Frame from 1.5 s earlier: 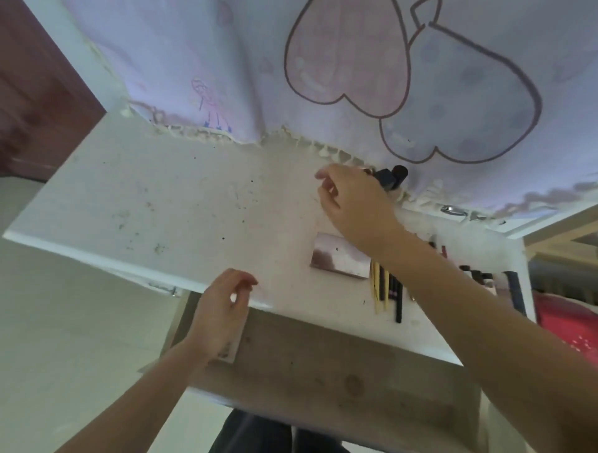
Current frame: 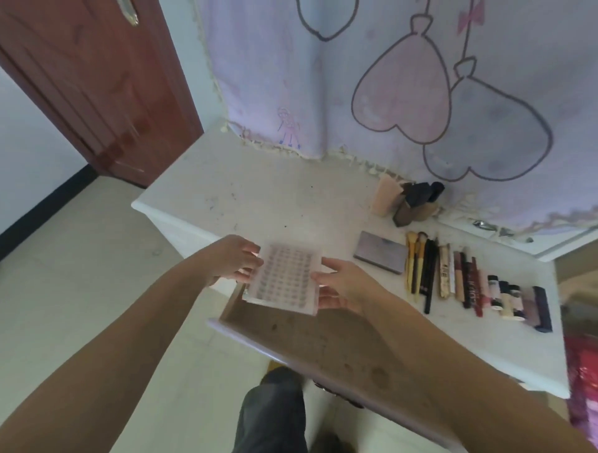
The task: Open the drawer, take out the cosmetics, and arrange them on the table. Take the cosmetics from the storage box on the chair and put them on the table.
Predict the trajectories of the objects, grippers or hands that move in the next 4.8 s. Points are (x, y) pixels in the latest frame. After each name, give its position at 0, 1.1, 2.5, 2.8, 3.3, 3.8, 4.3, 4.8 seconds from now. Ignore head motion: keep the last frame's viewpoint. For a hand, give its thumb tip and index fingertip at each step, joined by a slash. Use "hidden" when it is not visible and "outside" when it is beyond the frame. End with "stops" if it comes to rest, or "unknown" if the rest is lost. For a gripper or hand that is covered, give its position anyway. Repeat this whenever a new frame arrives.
lavender vanity drawer: (341, 360) (341, 360) (363, 333) (366, 321) (360, 326) (360, 326) (360, 326) hidden
clear false eyelash box: (285, 277) (341, 183) (341, 189) (341, 189) (341, 189) (341, 189) (341, 189) hidden
left hand: (259, 265)/(261, 254) (315, 185)/(318, 171) (302, 304)/(304, 300) (315, 279)/(312, 278) (375, 240)/(373, 246) (427, 300)/(449, 268) outside outside
right hand: (308, 276)/(306, 263) (347, 201)/(355, 184) (415, 366)/(404, 358) (415, 344)/(429, 338) (450, 278)/(445, 277) (459, 329)/(508, 314) outside outside

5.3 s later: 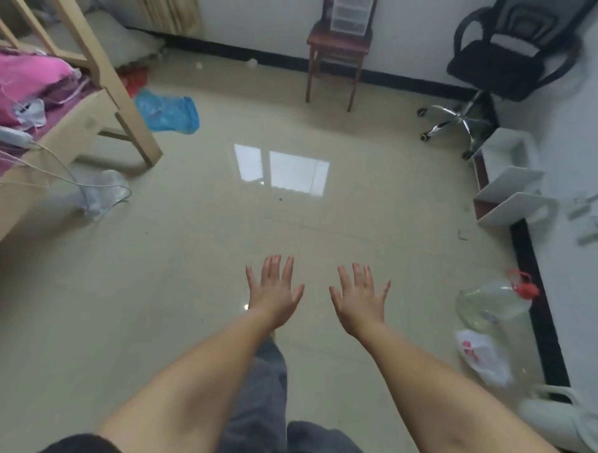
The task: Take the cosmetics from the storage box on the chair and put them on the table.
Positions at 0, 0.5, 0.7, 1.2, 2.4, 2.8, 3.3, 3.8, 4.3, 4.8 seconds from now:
small pink square compact: hidden hidden hidden hidden outside outside outside outside outside (302, 13)
small round white jar: hidden hidden hidden hidden outside outside outside outside outside (296, 12)
left hand: (300, 281)/(287, 253) (312, 151)/(306, 135) (320, 124)/(316, 114) (348, 67)/(341, 62) outside outside outside outside outside (303, 23)/(297, 24)
right hand: (334, 285)/(341, 263) (336, 159)/(345, 149) (346, 128)/(354, 125) (366, 71)/(369, 71) outside outside outside outside outside (301, 10)/(292, 9)

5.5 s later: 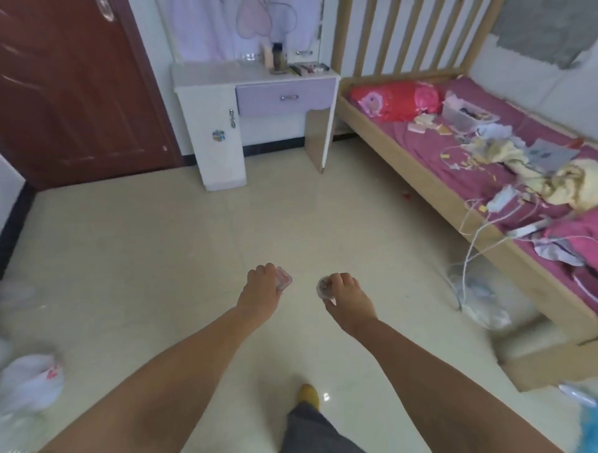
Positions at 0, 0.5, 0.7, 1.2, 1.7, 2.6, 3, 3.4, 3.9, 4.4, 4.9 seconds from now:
small pink square compact: (282, 278) (224, 161) (211, 122) (227, 79) (225, 60) (225, 59) (223, 59) (223, 59) (223, 59) hidden hidden
small round white jar: (325, 288) (255, 166) (239, 130) (247, 87) (241, 66) (231, 61) (232, 61) (232, 61) (232, 61) hidden hidden
left hand: (279, 283)/(271, 270) (224, 168)/(215, 165) (210, 130)/(205, 128) (227, 84)/(223, 85) (226, 67)/(221, 66) (228, 62)/(219, 64) (218, 65)/(211, 65) (215, 63)/(210, 65) (231, 51)/(232, 52) (268, 85)/(274, 88) (229, 164)/(241, 170)
right hand: (328, 294)/(332, 278) (256, 170)/(257, 162) (240, 134)/(242, 128) (247, 90)/(250, 86) (240, 69)/(243, 66) (233, 65)/(233, 61) (230, 71)/(229, 75) (231, 74)/(229, 76) (241, 54)/(245, 58) (270, 94)/(278, 99) (204, 180)/(211, 191)

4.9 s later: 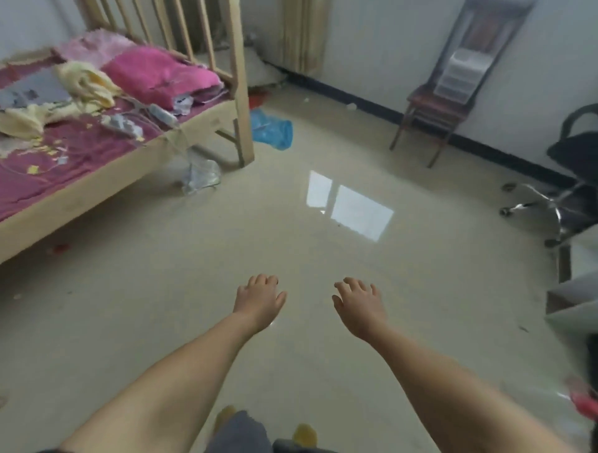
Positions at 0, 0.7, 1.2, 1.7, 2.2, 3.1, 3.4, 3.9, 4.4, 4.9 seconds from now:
upper clear plastic drawer: (462, 72) (462, 72) (462, 72) (462, 72) (462, 72) (464, 74) (463, 76) (458, 85) (464, 69) (464, 69)
left hand: (284, 289)/(275, 282) (389, 167)/(383, 165) (430, 113)/(423, 114) (439, 77)/(433, 79) (453, 58)/(449, 60) (449, 71)/(455, 67) (450, 68)/(458, 64) (448, 67)/(458, 63) (451, 79)/(455, 77) (459, 70)/(458, 71)
right hand: (334, 295)/(336, 284) (422, 183)/(423, 183) (457, 128)/(458, 131) (463, 89)/(463, 93) (470, 69)/(470, 73) (467, 76)/(465, 74) (470, 77)/(463, 77) (462, 91)/(453, 91) (462, 79)/(464, 79) (468, 66)/(469, 71)

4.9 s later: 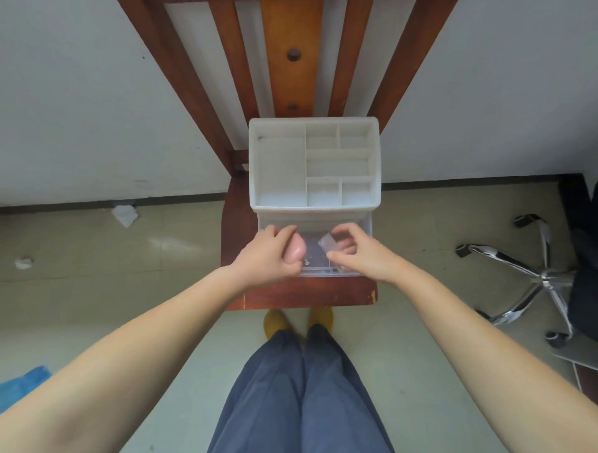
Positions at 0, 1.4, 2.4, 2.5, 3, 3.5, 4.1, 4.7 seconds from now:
rounded pink case: (295, 248) (215, 305) outside outside outside hidden hidden hidden
clear square blush compact: (330, 244) (250, 265) outside outside outside hidden hidden hidden
left hand: (302, 263)/(296, 226) (235, 318)/(198, 294) outside outside outside unknown
right hand: (325, 253)/(328, 234) (254, 287)/(244, 261) outside outside outside unknown

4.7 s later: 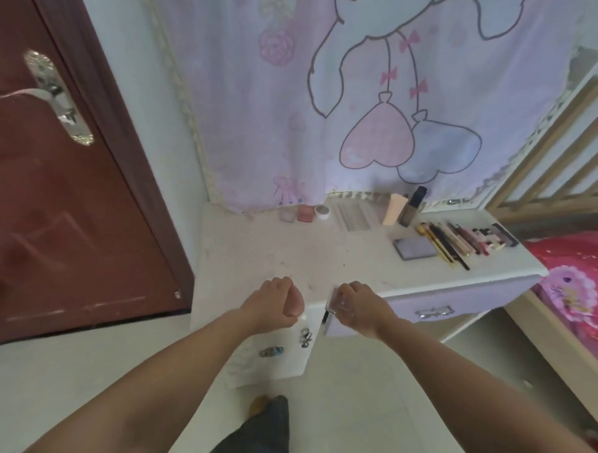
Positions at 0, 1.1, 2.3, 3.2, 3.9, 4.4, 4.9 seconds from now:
rounded pink case: (294, 302) (307, 228) hidden hidden hidden hidden hidden
clear square blush compact: (337, 302) (327, 226) hidden hidden hidden hidden hidden
left hand: (295, 315)/(290, 289) (312, 223)/(309, 211) outside unknown
right hand: (336, 311)/(340, 297) (331, 220)/(332, 214) unknown

